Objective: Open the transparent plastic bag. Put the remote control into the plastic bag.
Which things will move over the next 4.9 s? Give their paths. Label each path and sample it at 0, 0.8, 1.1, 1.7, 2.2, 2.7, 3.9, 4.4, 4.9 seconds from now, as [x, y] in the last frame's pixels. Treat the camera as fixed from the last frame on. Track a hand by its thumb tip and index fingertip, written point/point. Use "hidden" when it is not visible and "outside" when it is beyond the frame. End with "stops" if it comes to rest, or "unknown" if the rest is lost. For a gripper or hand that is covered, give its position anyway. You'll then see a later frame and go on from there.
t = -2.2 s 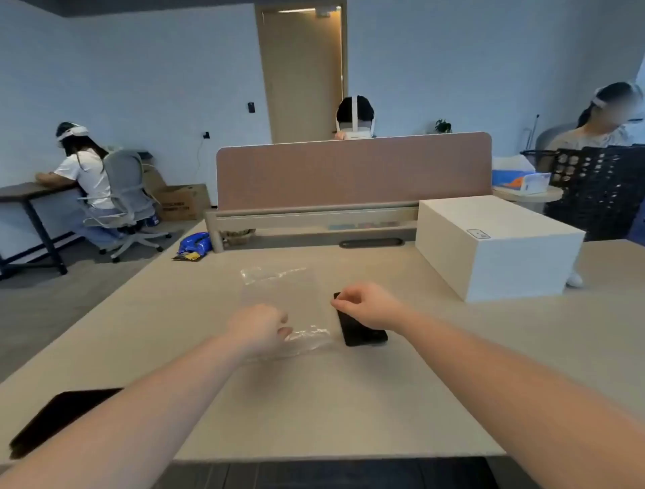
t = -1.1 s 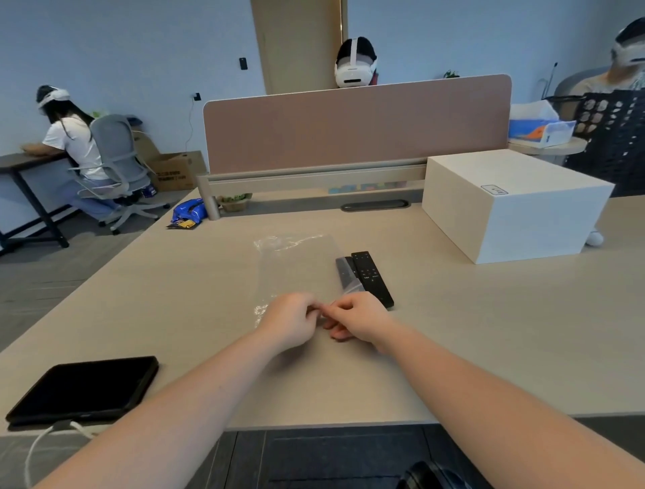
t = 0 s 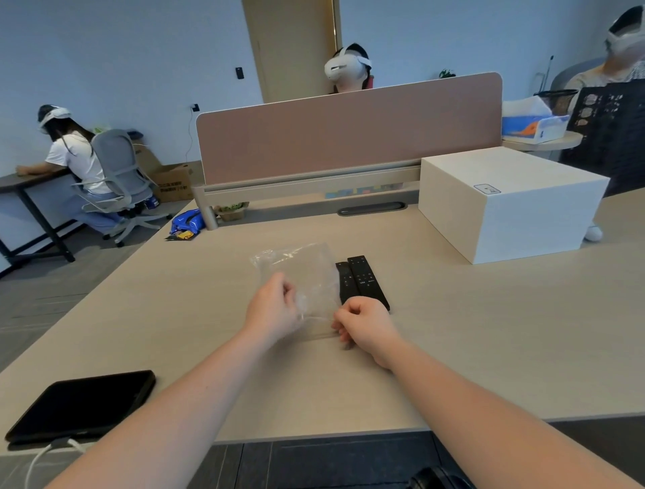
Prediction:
transparent plastic zip bag: [300, 287] [285, 278] [285, 283] [290, 298] [295, 293] [303, 285] [298, 278] [302, 289] [304, 286]
shorter black remote control: [347, 281] [347, 281] [343, 282] [345, 285] [333, 269] [330, 307] [268, 278] stops
longer black remote control: [368, 281] [368, 281] [368, 281] [368, 281] [368, 281] [368, 281] [368, 281] [373, 281] [385, 276]
left hand: [289, 293]/[293, 291] [251, 279]/[254, 281] [262, 276]/[263, 266] [278, 291]/[278, 293] [286, 296]/[292, 303] [301, 286]/[302, 288] [293, 292]/[297, 295] [290, 296]/[296, 280] [295, 297]/[296, 301]
right hand: [338, 316]/[338, 325] [339, 310]/[338, 321] [345, 292]/[349, 312] [352, 301]/[358, 298] [357, 276]/[358, 259] [334, 315]/[336, 306] [309, 319]/[300, 309] [384, 303]/[397, 282] [401, 288]/[401, 280]

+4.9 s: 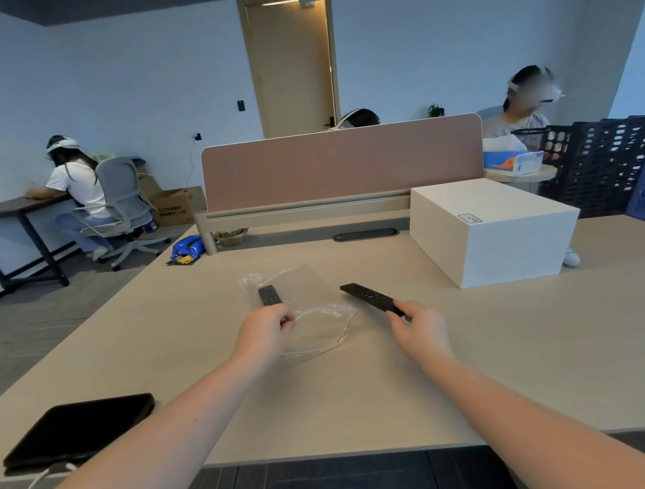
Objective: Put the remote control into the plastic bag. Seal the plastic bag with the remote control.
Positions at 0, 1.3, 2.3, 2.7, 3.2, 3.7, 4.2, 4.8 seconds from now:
transparent plastic zip bag: [300, 310] [296, 307] [296, 308] [299, 310] [291, 309] stops
longer black remote control: [375, 299] [317, 320] [291, 301] stops
left hand: [292, 320]/[293, 324] [292, 308]/[292, 312] [304, 333]/[297, 325] [264, 355]/[260, 359] [256, 361]/[260, 358] [268, 346]/[266, 351] [268, 344]/[264, 356] [260, 344]/[258, 355]
right hand: [392, 311]/[392, 303] [323, 339]/[335, 340] [343, 323]/[342, 330] [372, 322]/[356, 314] [357, 316]/[337, 302] [284, 354]/[288, 357] [279, 340]/[288, 352] [297, 352]/[294, 354]

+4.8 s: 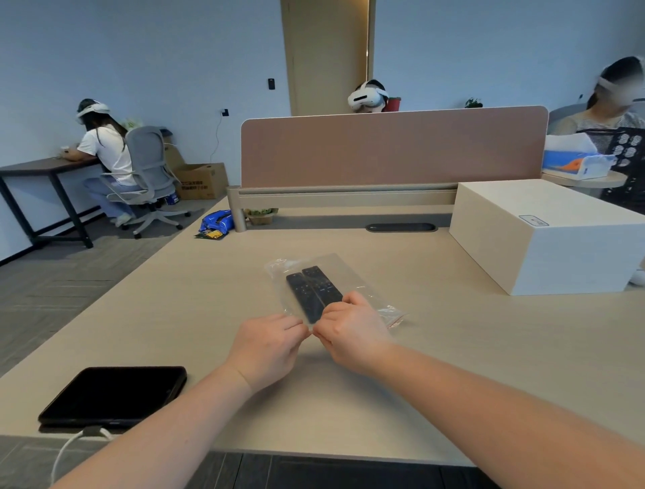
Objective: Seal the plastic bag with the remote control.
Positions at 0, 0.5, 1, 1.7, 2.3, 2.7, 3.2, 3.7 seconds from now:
transparent plastic zip bag: [329, 295] [325, 296] [336, 298] [334, 311] [365, 286] [415, 265] [438, 257] [435, 259]
shorter black remote control: [304, 296] [308, 298] [314, 299] [312, 298] [357, 277] [410, 257] [432, 249] [433, 250]
longer black remote control: [324, 288] [329, 292] [332, 294] [331, 295] [371, 279] [423, 260] [447, 251] [450, 251]
left hand: [300, 330]/[295, 342] [293, 339]/[296, 347] [289, 345]/[289, 350] [306, 317]/[303, 320] [354, 297]/[349, 289] [406, 275]/[400, 267] [432, 269]/[423, 263] [406, 275]/[395, 277]
right hand: [334, 342]/[332, 345] [396, 344]/[389, 340] [436, 349]/[421, 339] [382, 310]/[382, 299] [382, 306]/[374, 289] [438, 281]/[427, 266] [469, 277]/[456, 263] [478, 284]/[473, 283]

